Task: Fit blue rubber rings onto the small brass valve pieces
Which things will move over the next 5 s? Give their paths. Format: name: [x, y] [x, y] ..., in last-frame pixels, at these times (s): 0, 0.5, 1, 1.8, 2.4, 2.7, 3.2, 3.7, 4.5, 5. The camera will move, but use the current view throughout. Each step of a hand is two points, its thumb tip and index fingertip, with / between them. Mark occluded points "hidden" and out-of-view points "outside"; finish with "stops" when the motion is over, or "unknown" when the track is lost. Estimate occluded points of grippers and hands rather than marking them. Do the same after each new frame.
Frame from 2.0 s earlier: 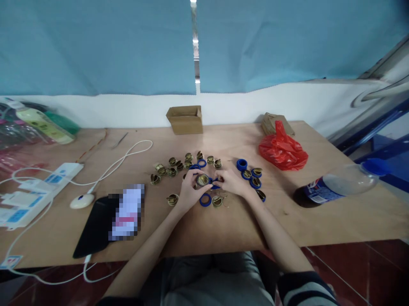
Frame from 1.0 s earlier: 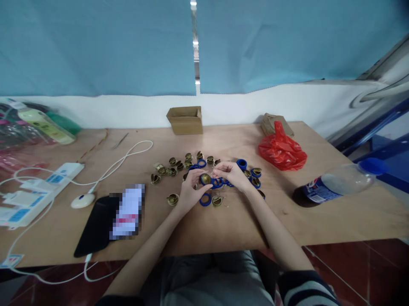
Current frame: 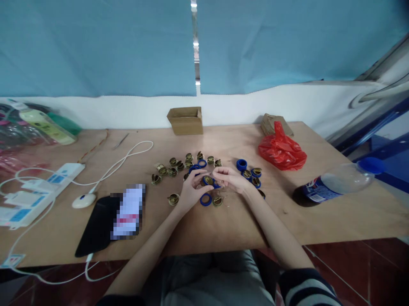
left hand: [213, 187]/[206, 172] [214, 189]/[208, 174] [216, 191]/[210, 176] [206, 180]/[204, 167] [207, 181]/[206, 169] [207, 180]/[206, 170] [206, 179]/[205, 173] [205, 180]/[206, 175] [200, 182]/[206, 177] [203, 183]/[205, 176]
right hand: [212, 175]/[214, 178] [209, 181]/[213, 182] [211, 186]/[214, 186] [206, 180]/[203, 181] [207, 181]/[206, 181] [208, 181]/[205, 180] [210, 181]/[205, 179] [207, 182]/[204, 181] [206, 185]/[202, 183] [204, 187]/[203, 182]

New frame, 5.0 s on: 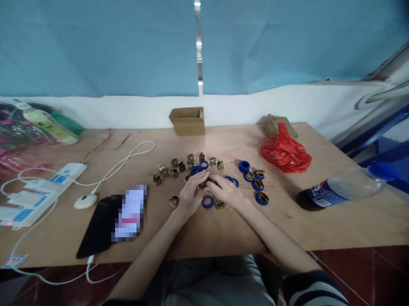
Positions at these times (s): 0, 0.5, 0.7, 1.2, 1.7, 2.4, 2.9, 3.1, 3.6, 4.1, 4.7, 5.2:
brass valve piece with blue ring: [203, 184] [203, 185] [201, 183] [204, 182] [206, 182] [207, 183] [207, 182] [208, 183] [208, 183] [234, 163] [229, 163] [229, 162]
right hand: [206, 189]/[205, 184] [210, 186]/[205, 185] [207, 187]/[203, 181] [210, 181]/[210, 181] [204, 187]/[205, 186] [211, 172]/[212, 180] [210, 172]/[210, 177] [209, 180]/[212, 178] [208, 180]/[211, 183] [236, 160]/[235, 162] [234, 162]/[232, 161] [225, 168]/[219, 166]

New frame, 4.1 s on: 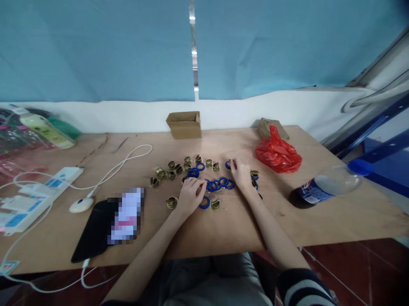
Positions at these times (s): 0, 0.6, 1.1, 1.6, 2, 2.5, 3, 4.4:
brass valve piece: [216, 167] [216, 167] [218, 170] [206, 179] stops
blue rubber ring: [216, 184] [216, 184] [216, 184] [216, 184] [217, 182] [214, 169] [205, 176] [205, 177]
left hand: [204, 183]/[206, 185] [204, 183]/[205, 186] [204, 184]/[205, 186] [207, 184]/[205, 174] [208, 184]/[204, 174] [208, 184]/[201, 173] [206, 183]/[196, 172] [201, 178]/[203, 175]
right hand: [232, 161]/[231, 163] [230, 164]/[228, 163] [220, 169]/[215, 167] [207, 175]/[208, 177] [215, 190]/[215, 182] [214, 169]/[214, 166] [204, 180]/[204, 172] [209, 175]/[208, 175]

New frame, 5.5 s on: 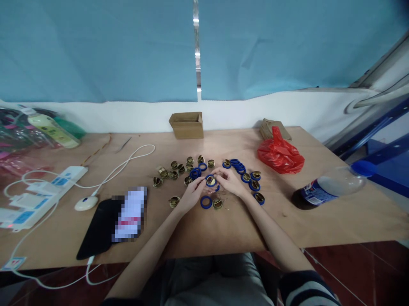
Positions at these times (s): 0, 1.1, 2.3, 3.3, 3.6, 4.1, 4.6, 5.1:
brass valve piece: [210, 180] [206, 178] [203, 178] [204, 179] [204, 179] [206, 181] [204, 183] [200, 185]
left hand: [208, 180]/[211, 179] [210, 184]/[204, 174] [208, 183]/[201, 175] [208, 183]/[201, 175] [209, 183]/[201, 175] [211, 186]/[207, 177] [209, 185]/[211, 180] [209, 182]/[209, 186]
right hand: [214, 177]/[211, 176] [215, 173]/[214, 175] [234, 189]/[232, 185] [232, 187]/[231, 185] [227, 184]/[230, 183] [222, 177]/[225, 178] [215, 181]/[218, 183] [210, 184]/[214, 185]

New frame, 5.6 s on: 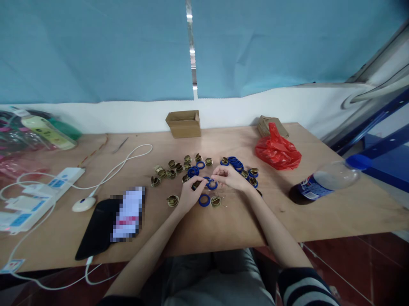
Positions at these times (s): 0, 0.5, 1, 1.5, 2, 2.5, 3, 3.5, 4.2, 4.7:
right hand: [210, 178]/[214, 179] [216, 182]/[220, 183] [216, 186]/[222, 189] [218, 189]/[222, 189] [217, 185]/[220, 186] [219, 181]/[222, 185] [217, 181]/[221, 184] [218, 178]/[222, 184] [215, 179]/[223, 181] [215, 180]/[225, 181]

